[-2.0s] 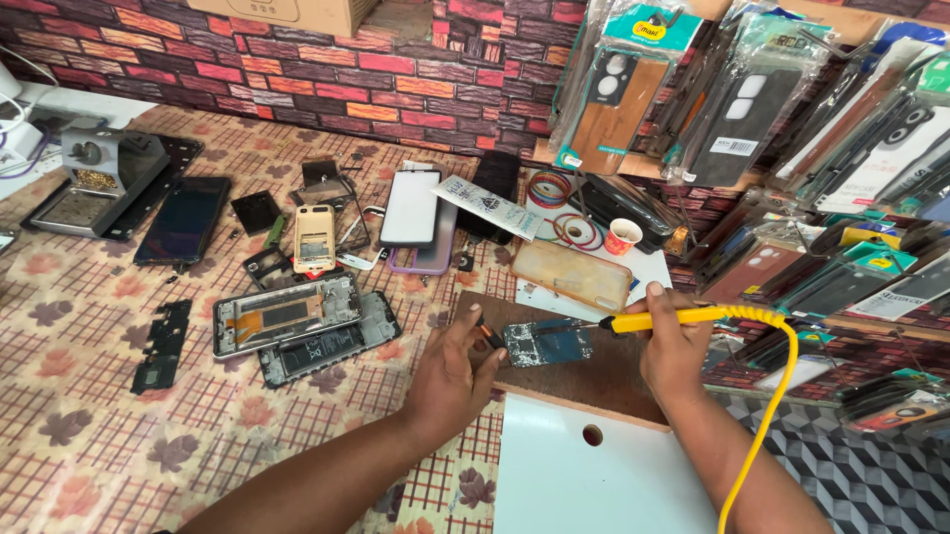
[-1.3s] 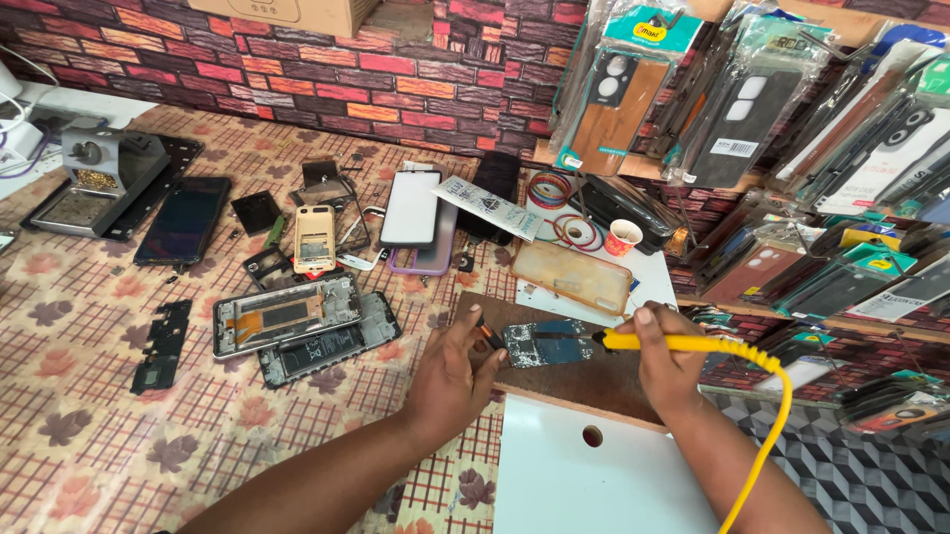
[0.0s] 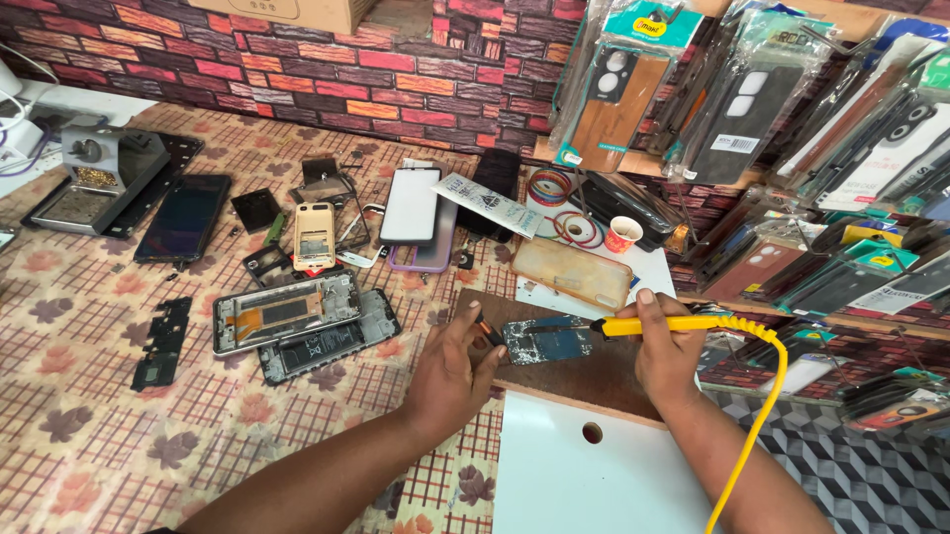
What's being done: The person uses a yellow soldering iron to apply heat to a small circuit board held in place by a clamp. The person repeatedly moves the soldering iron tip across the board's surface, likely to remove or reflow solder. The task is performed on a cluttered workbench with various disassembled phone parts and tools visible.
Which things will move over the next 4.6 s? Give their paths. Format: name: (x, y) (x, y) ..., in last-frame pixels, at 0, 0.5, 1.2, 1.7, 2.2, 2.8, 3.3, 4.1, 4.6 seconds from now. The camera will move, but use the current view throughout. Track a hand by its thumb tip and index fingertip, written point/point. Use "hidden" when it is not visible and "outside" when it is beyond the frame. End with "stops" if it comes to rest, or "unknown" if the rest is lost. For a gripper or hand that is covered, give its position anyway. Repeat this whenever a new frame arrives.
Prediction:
yellow soldering iron: (641, 325) (640, 326) (634, 350) (638, 331) (634, 332) (632, 344) (628, 343) stops
right hand: (647, 297)/(628, 313) (645, 297)/(626, 313) (623, 323)/(614, 339) (641, 303)/(619, 318) (634, 307)/(614, 321) (624, 319)/(612, 332) (623, 322)/(607, 332) (618, 322)/(603, 334) (613, 326)/(602, 338)

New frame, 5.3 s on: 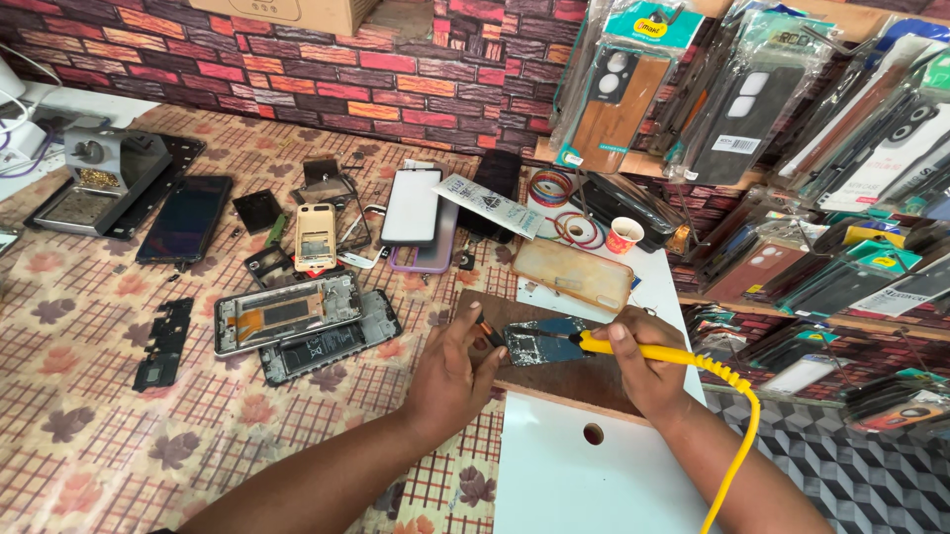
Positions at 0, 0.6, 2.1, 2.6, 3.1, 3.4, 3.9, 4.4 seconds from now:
yellow soldering iron: (625, 349) (625, 350) (628, 352) (628, 347) (631, 336) (628, 337) (626, 355) (638, 331)
right hand: (614, 328)/(602, 338) (614, 330)/(605, 344) (621, 329)/(610, 344) (626, 325)/(614, 339) (632, 311)/(614, 324) (629, 313)/(610, 326) (616, 334)/(607, 347) (645, 303)/(626, 317)

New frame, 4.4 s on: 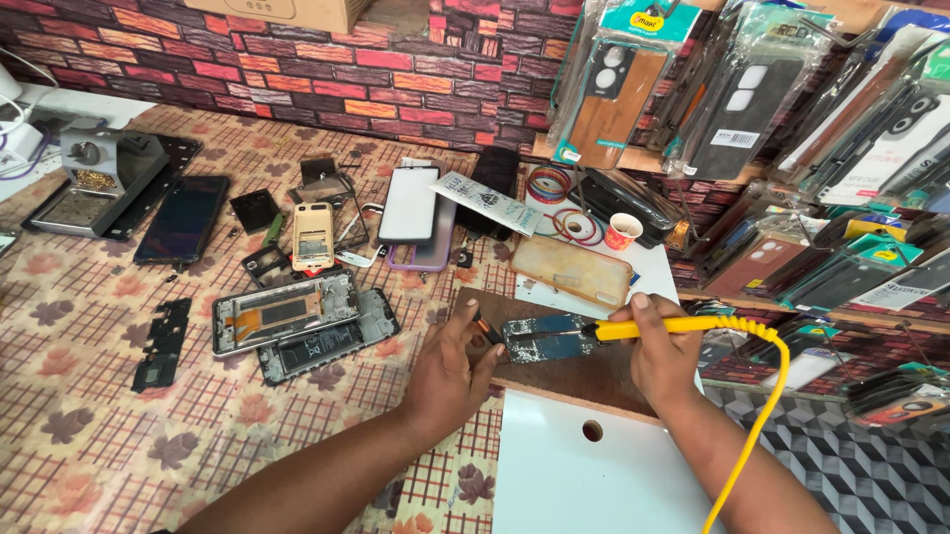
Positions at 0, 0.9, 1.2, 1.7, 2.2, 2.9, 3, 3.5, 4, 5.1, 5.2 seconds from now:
yellow soldering iron: (637, 328) (631, 332) (631, 346) (637, 335) (634, 336) (639, 329) (641, 329) (636, 333) (633, 359) (640, 331) (639, 336)
right hand: (643, 300)/(624, 314) (633, 305)/(617, 321) (625, 321)/(612, 341) (642, 309)/(628, 320) (636, 310)/(621, 325) (646, 300)/(632, 312) (650, 302)/(637, 311) (640, 305)/(623, 321) (626, 332)/(617, 349) (646, 303)/(633, 315) (644, 306)/(629, 318)

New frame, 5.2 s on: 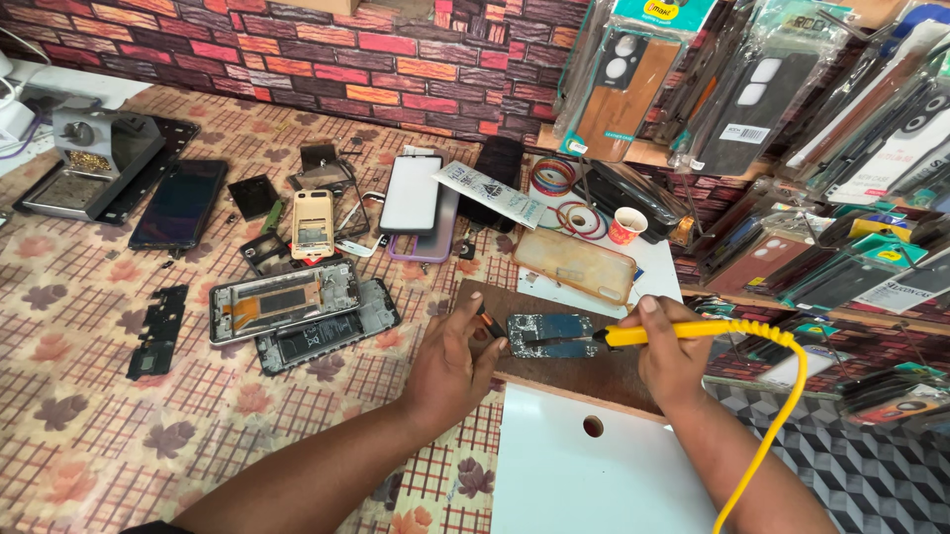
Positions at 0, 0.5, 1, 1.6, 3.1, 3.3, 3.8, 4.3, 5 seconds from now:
yellow soldering iron: (644, 334) (645, 342) (651, 324) (649, 327) (649, 347) (648, 351) (657, 332) (650, 354) (657, 335)
right hand: (651, 304)/(634, 316) (647, 311)/(630, 330) (662, 293)/(652, 308) (656, 297)/(645, 312) (646, 318)/(639, 338) (646, 324)/(638, 341) (666, 302)/(656, 318) (648, 325)/(635, 341) (665, 307)/(653, 322)

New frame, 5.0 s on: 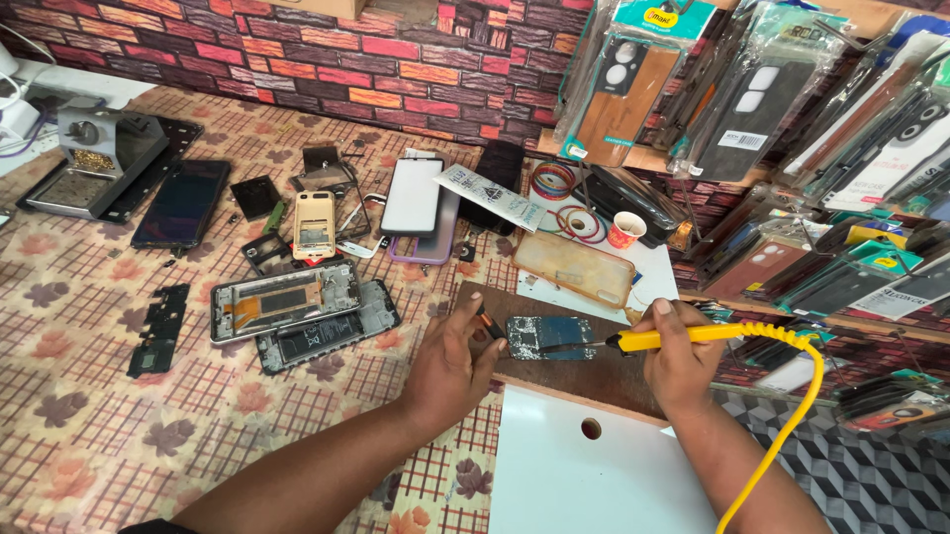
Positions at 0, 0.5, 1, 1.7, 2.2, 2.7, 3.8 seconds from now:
yellow soldering iron: (658, 338) (657, 350) (654, 341) (651, 338) (653, 332) (648, 325) (646, 316)
right hand: (665, 310)/(654, 325) (658, 318)/(644, 335) (663, 310)/(651, 330) (659, 309)/(644, 316) (665, 304)/(649, 308) (656, 296)/(638, 310) (654, 288)/(643, 306)

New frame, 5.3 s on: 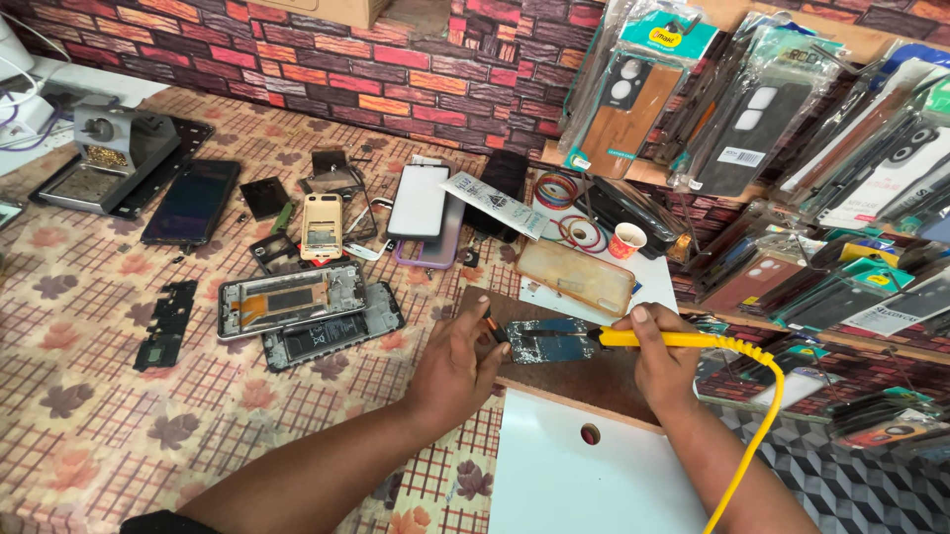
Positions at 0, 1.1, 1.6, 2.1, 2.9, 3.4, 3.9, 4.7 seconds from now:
yellow soldering iron: (640, 338) (635, 336) (636, 339) (634, 347) (631, 342) (645, 343) (654, 364) (630, 359)
small orange and black screwdriver: (493, 326) (494, 327) (494, 328) (493, 328) (492, 327) (487, 323) (475, 313) (471, 296)
left hand: (503, 350)/(482, 299) (504, 352)/(482, 301) (504, 351)/(484, 302) (503, 352)/(483, 302) (503, 352)/(481, 300) (498, 345)/(476, 298) (487, 335)/(460, 294) (478, 316)/(440, 261)
right hand: (642, 313)/(624, 325) (623, 311)/(630, 331) (623, 311)/(637, 336) (617, 321)/(639, 343) (627, 315)/(621, 334) (645, 313)/(641, 337) (655, 328)/(642, 343) (619, 339)/(624, 348)

